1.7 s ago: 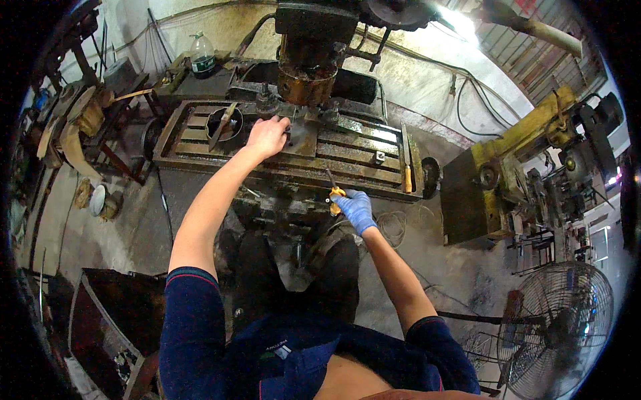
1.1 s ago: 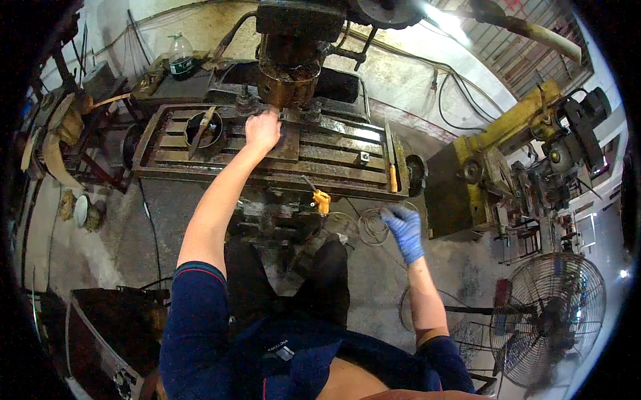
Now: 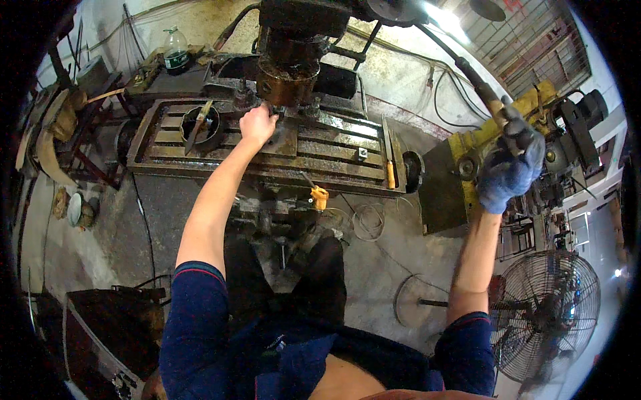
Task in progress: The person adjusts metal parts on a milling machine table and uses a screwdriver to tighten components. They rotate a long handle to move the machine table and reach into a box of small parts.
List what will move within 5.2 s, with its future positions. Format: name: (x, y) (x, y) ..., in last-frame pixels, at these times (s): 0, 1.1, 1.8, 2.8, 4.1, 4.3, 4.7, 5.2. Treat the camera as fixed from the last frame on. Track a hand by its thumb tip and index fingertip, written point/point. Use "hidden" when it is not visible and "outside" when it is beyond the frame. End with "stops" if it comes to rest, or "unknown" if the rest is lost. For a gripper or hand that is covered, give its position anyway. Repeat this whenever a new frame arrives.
long feed lever handle: (488, 97) (479, 103) (474, 104) (459, 121) (479, 115) (483, 106) (502, 93) (528, 76)
left hand: (276, 116)/(265, 114) (275, 115)/(263, 113) (232, 138)/(230, 124) (87, 378)/(73, 365) (100, 369)/(92, 361) (98, 366)/(90, 357) (97, 355)/(85, 344) (91, 342)/(85, 342)
right hand: (527, 147)/(512, 131) (517, 145)/(503, 132) (513, 150)/(499, 135) (465, 135)/(468, 135) (504, 149)/(494, 132) (507, 138)/(500, 124) (504, 111)/(500, 95) (525, 134)/(524, 113)

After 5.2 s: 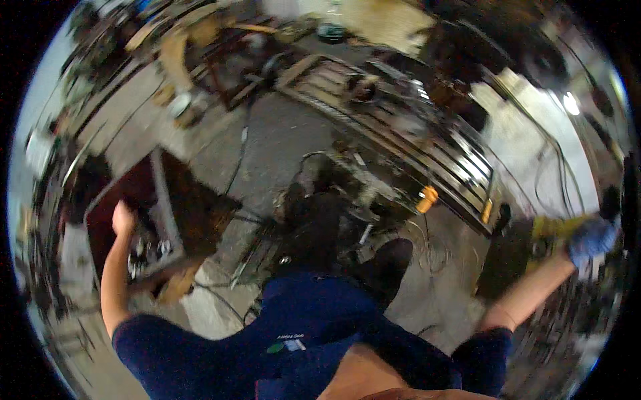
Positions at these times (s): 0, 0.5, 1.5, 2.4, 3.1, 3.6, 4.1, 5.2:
yellow air blow gun: (428, 197) (425, 200) (421, 191) (443, 158) (447, 188) (426, 199) stops
small square metal part: hidden hidden (359, 153) (365, 170) (388, 149) (415, 120) (426, 118) (422, 113)
left hand: (136, 203)/(129, 199) (96, 135)/(104, 127) (357, 144)/(360, 144) (362, 165)/(366, 161) (389, 149)/(393, 139) (407, 124)/(412, 118) (419, 122)/(423, 118) (423, 119)/(416, 109)
right hand: (598, 215)/(602, 198) (428, 211)/(426, 209) (415, 209)/(427, 215) (436, 168)/(447, 177) (441, 206)/(445, 203) (428, 205)/(432, 208) (453, 249)/(454, 247) unknown

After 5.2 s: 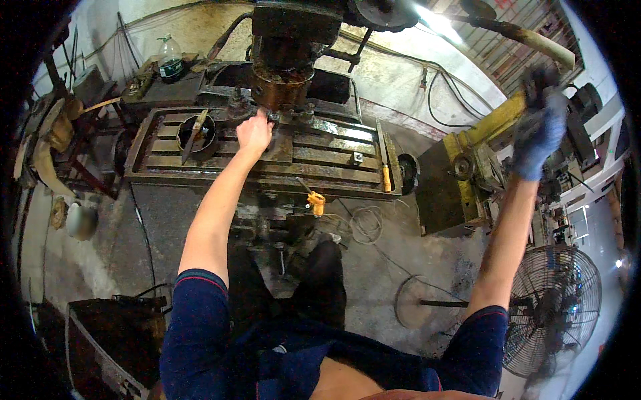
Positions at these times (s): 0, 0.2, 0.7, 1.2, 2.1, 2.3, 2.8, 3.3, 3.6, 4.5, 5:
long feed lever handle: (529, 38) (536, 48) (481, 100) (479, 101) (470, 108) (473, 107) (466, 109) (469, 102) (464, 107) (453, 114) (446, 120)
wooden-handled oil brush: (194, 134) (194, 134) (194, 134) (194, 134) (194, 134) (194, 134) (194, 134) (195, 131) (241, 126) (261, 128) (266, 136)
left hand: (277, 123)/(266, 117) (276, 122)/(265, 117) (275, 122)/(264, 117) (260, 129)/(256, 115) (274, 121)/(264, 118) (275, 123)/(263, 118) (254, 132)/(251, 115) (187, 147)/(185, 133) (228, 135)/(229, 132) (251, 136)/(251, 131) (249, 147)/(252, 139)
right hand: (554, 101)/(551, 78) (585, 88)/(578, 66) (537, 156)/(513, 143) (533, 151)/(512, 139) (514, 157)/(493, 153) (515, 153)/(495, 148) (504, 162)/(485, 151) (513, 154)/(493, 142) (509, 162)/(489, 155) (488, 168)/(467, 164) (476, 175)/(456, 167)

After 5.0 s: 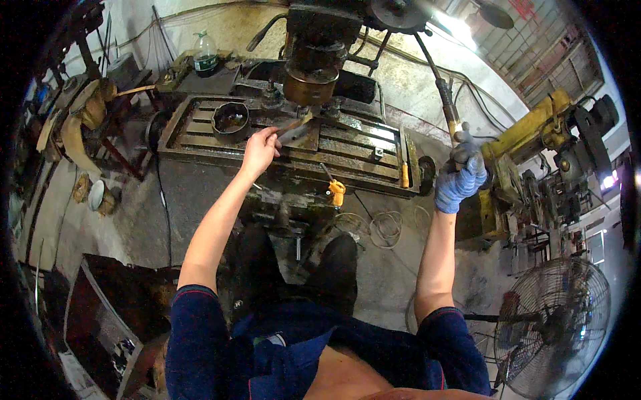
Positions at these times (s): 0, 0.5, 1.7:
long feed lever handle: (450, 111) (465, 105) hidden
wooden-handled oil brush: (290, 126) (286, 131) (242, 115)
left hand: (274, 135)/(277, 129) (269, 136)/(272, 133) (242, 118)/(242, 112)
right hand: (477, 159)/(459, 153) (493, 142)/(479, 127) unknown

